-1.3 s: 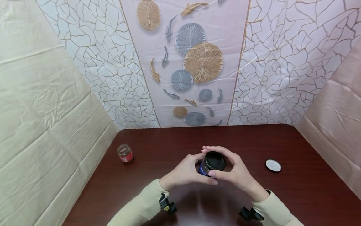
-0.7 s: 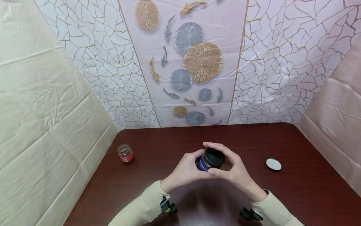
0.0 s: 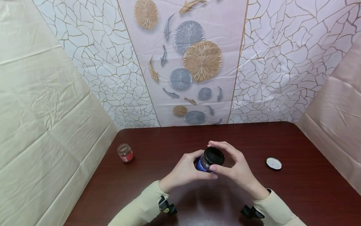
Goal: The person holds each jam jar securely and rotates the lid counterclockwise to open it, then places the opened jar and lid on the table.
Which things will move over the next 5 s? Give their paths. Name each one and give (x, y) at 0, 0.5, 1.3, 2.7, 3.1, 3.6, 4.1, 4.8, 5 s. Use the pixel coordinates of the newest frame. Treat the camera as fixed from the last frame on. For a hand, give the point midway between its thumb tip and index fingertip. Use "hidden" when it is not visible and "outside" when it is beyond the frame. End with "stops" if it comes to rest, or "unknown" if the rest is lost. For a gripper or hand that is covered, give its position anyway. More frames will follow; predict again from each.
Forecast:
right hand: (214, 154) (212, 154) (209, 156) (209, 154) (211, 155) (208, 156) (208, 157) (209, 158) (206, 160)

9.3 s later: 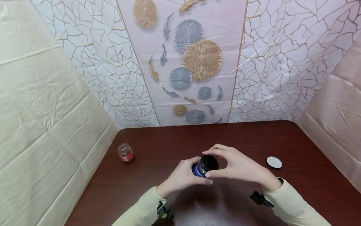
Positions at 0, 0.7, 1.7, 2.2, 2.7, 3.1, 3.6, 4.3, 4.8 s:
black jar lid with white inside: (210, 163) (211, 164) (212, 146) (216, 140) (224, 132) (234, 125) (243, 121) (245, 125) (244, 130)
right hand: (208, 164) (208, 164) (214, 146) (218, 139) (226, 131) (237, 125) (247, 121) (248, 123) (247, 128)

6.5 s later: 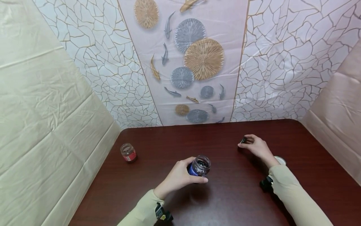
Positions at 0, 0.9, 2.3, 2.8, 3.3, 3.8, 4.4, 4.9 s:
glass jam jar with blue label: (200, 166) (199, 166) (196, 164) (185, 155) (172, 146) (164, 140) (158, 139) (157, 140)
left hand: (208, 169) (207, 169) (205, 167) (195, 156) (181, 146) (173, 141) (167, 138) (165, 140)
right hand: (243, 139) (248, 142) (250, 147) (250, 146) stops

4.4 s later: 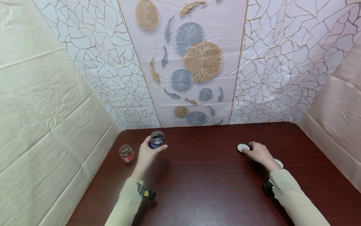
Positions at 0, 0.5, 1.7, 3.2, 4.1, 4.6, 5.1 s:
left hand: (166, 139) (164, 141) (162, 146) (162, 145) (161, 144) stops

